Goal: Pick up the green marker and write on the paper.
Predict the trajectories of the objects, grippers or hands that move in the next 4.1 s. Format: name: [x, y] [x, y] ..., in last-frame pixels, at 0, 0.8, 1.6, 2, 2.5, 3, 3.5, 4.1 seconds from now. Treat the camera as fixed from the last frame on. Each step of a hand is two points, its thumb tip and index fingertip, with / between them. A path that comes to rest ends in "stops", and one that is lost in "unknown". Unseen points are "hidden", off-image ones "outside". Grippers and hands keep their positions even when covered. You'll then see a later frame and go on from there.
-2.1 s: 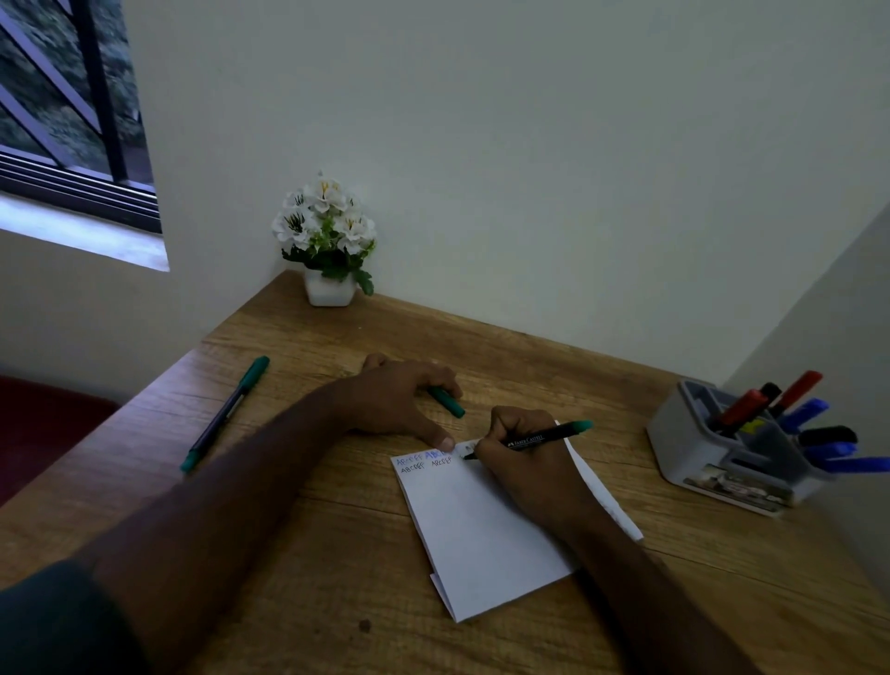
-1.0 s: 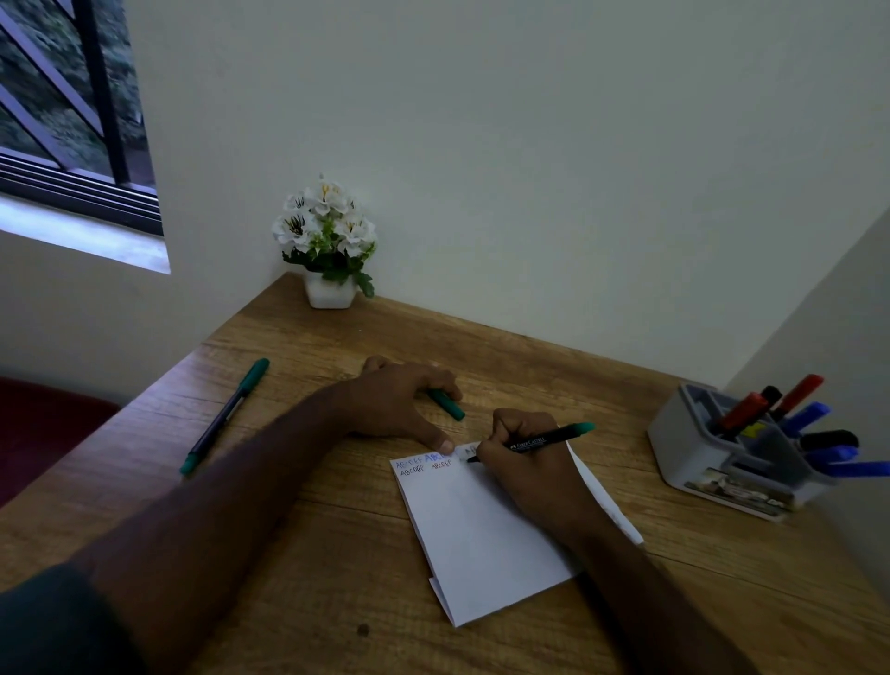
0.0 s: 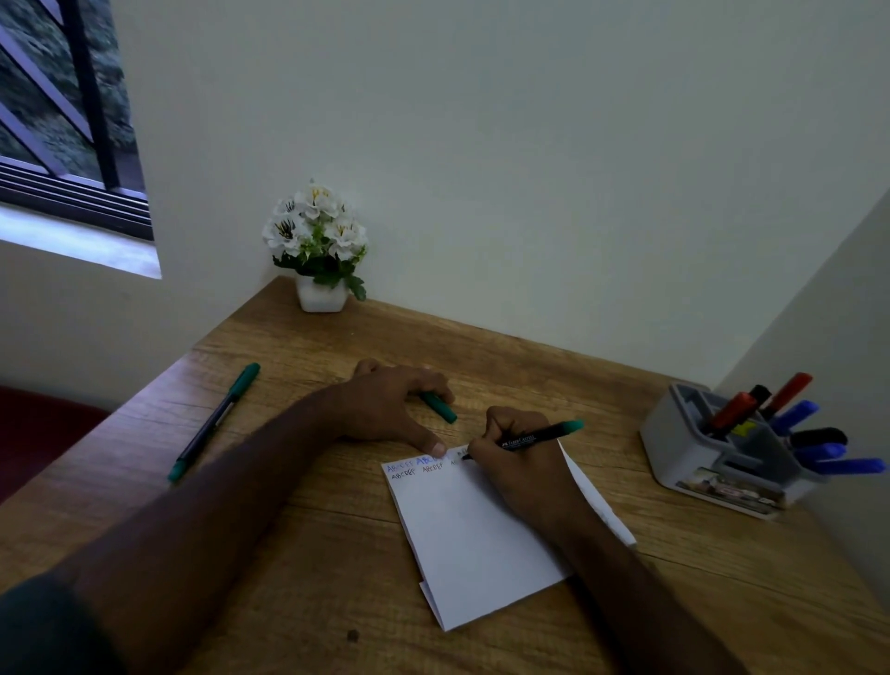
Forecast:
green marker with black barrel: [528, 440] [534, 437] [543, 437] [541, 438] [542, 435] [558, 427] [573, 426] [577, 425]
green marker cap: [438, 406] [437, 406] [438, 406] [439, 406] [437, 405] [433, 406] [467, 389] [470, 393]
left hand: [448, 446]/[455, 394] [447, 447]/[454, 394] [449, 448]/[455, 396] [449, 448]/[456, 396] [447, 447]/[454, 395] [439, 415]/[449, 401] [466, 397]/[473, 381] [468, 406]/[476, 388]
right hand: [474, 443]/[496, 460] [481, 446]/[502, 461] [490, 442]/[511, 457] [489, 442]/[510, 458] [491, 442]/[516, 453] [503, 427]/[515, 440] [530, 410]/[526, 423] [533, 408]/[532, 422]

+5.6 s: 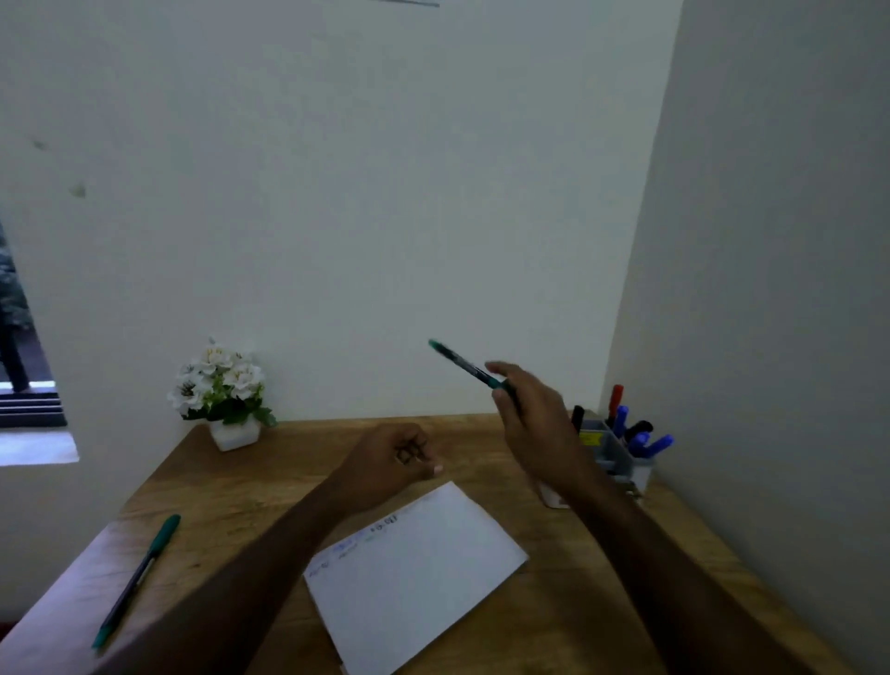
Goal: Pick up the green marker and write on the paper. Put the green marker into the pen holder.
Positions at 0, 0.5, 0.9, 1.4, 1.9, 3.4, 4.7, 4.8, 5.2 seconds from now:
green marker with black barrel: [480, 374] [577, 389] [566, 406] [566, 421] [566, 436] stops
green marker with black barrel: [138, 579] [138, 579] [138, 579] [138, 579] [138, 579] [440, 446] [439, 497] stops
green marker cap: [513, 397] [591, 363] [573, 375] [571, 401] [569, 425] stops
green marker cap: [164, 534] [164, 534] [164, 534] [164, 534] [164, 534] [370, 470] [377, 500] stops
left hand: [441, 469]/[431, 461] [516, 439]/[507, 436] [505, 444]/[495, 442] [461, 444]/[452, 445] [150, 522]/[147, 527] [363, 458]/[363, 480] [384, 524]/[388, 488] stops
right hand: [497, 389]/[486, 366] [576, 375]/[577, 378] [551, 380]/[564, 391] [509, 381]/[508, 400] [218, 508]/[225, 514] [447, 455]/[414, 441] [401, 519]/[415, 527] stops

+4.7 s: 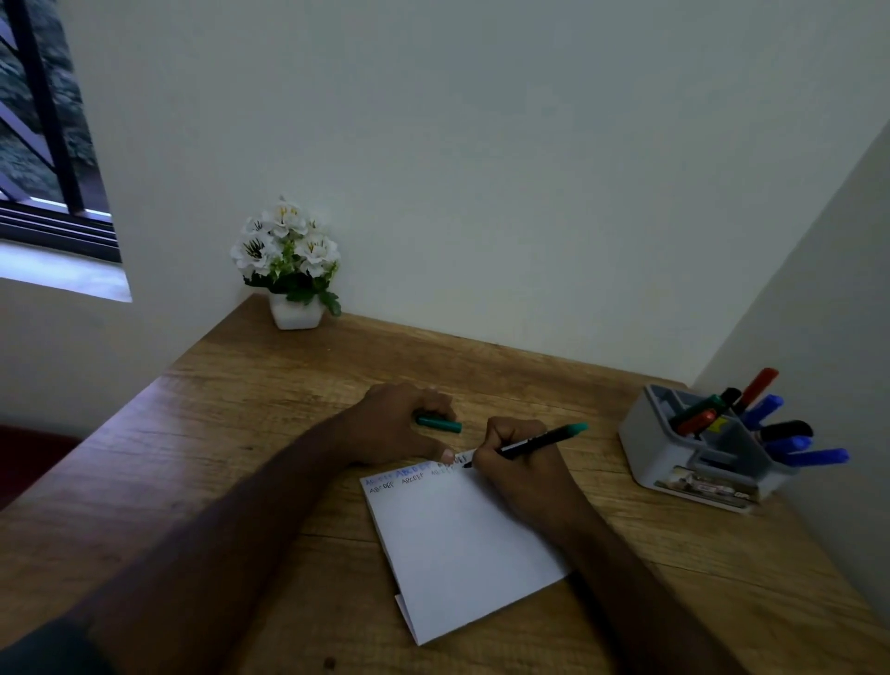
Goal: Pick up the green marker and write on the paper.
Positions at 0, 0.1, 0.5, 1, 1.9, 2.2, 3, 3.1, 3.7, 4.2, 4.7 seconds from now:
right hand: [477, 457]/[494, 471] [476, 457]/[497, 472] [475, 455]/[496, 469] [477, 456]/[500, 470] [482, 452]/[507, 467] [482, 450]/[507, 464] [481, 449]/[508, 461] [483, 450]/[510, 461] [488, 450]/[512, 461] [485, 444]/[508, 457] [486, 445]/[506, 454]

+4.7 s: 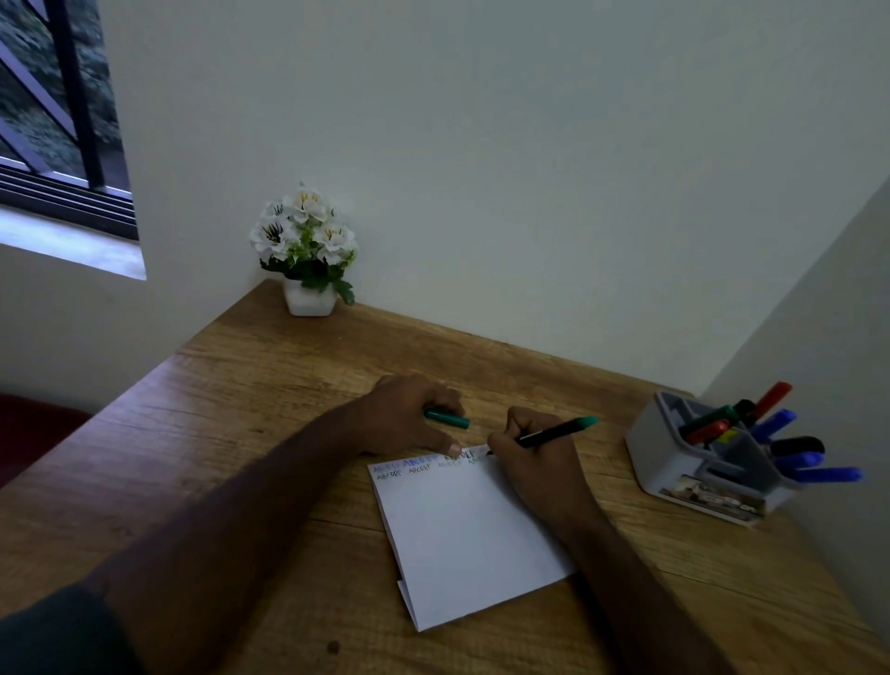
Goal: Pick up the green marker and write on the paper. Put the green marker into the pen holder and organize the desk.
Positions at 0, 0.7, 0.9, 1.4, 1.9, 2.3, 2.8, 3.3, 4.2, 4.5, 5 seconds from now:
green marker with black barrel: [545, 436] [564, 433] [557, 430] [557, 429] [538, 425] [528, 426] [570, 365] [734, 361] [692, 364] stops
green marker cap: [448, 418] [446, 406] [464, 393] [467, 397] [476, 414] [484, 424] [546, 385] [835, 349] [715, 415] stops
gray pen holder with markers: [711, 462] [711, 462] [711, 462] [711, 462] [711, 462] [711, 462] [711, 462] [711, 462] [711, 462] [714, 465] [709, 409]
left hand: [462, 447]/[467, 405] [456, 418]/[466, 405] [470, 404]/[478, 389] [475, 407]/[482, 392] [479, 424]/[484, 408] [483, 436]/[484, 420] [529, 421]/[520, 405] [644, 407]/[635, 410] [651, 451]/[666, 428] [673, 478]/[708, 457] [674, 410]/[687, 395]
right hand: [495, 443]/[515, 454] [527, 415]/[528, 431] [529, 417]/[528, 421] [528, 414]/[524, 423] [496, 419]/[511, 428] [496, 427]/[513, 433] [569, 376]/[558, 363] [792, 345]/[795, 350] outside/[883, 419] [808, 505]/[782, 474] [791, 442]/[763, 420]

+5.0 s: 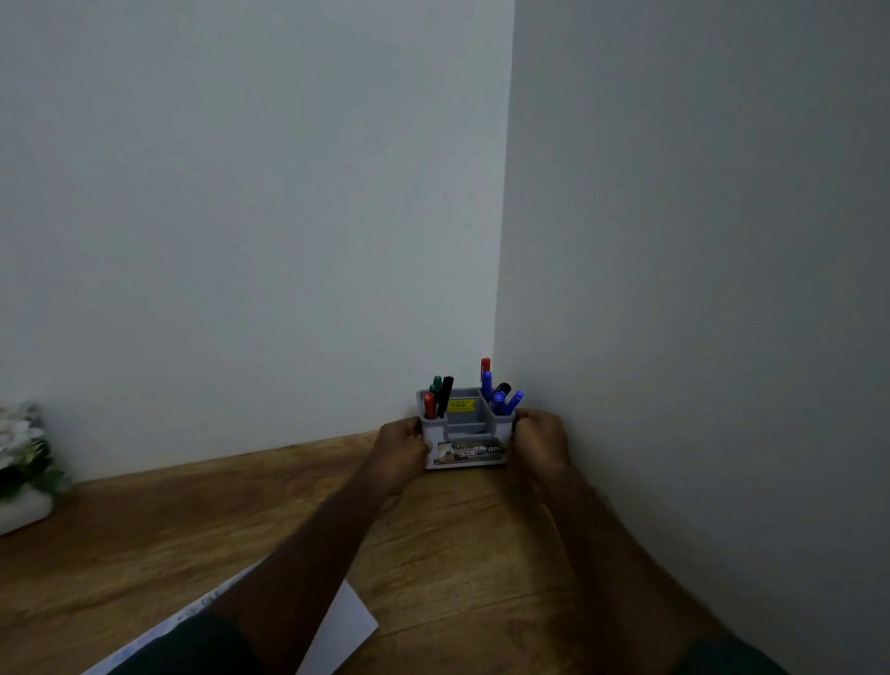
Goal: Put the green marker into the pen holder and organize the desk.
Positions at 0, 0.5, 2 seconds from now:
folded white paper: [250, 633] [250, 633] [290, 564]
left hand: [420, 449]/[434, 428] [421, 460]/[419, 432] [232, 581]/[241, 539]
right hand: [521, 430]/[499, 421] [519, 433]/[506, 431] [345, 582]/[344, 543]

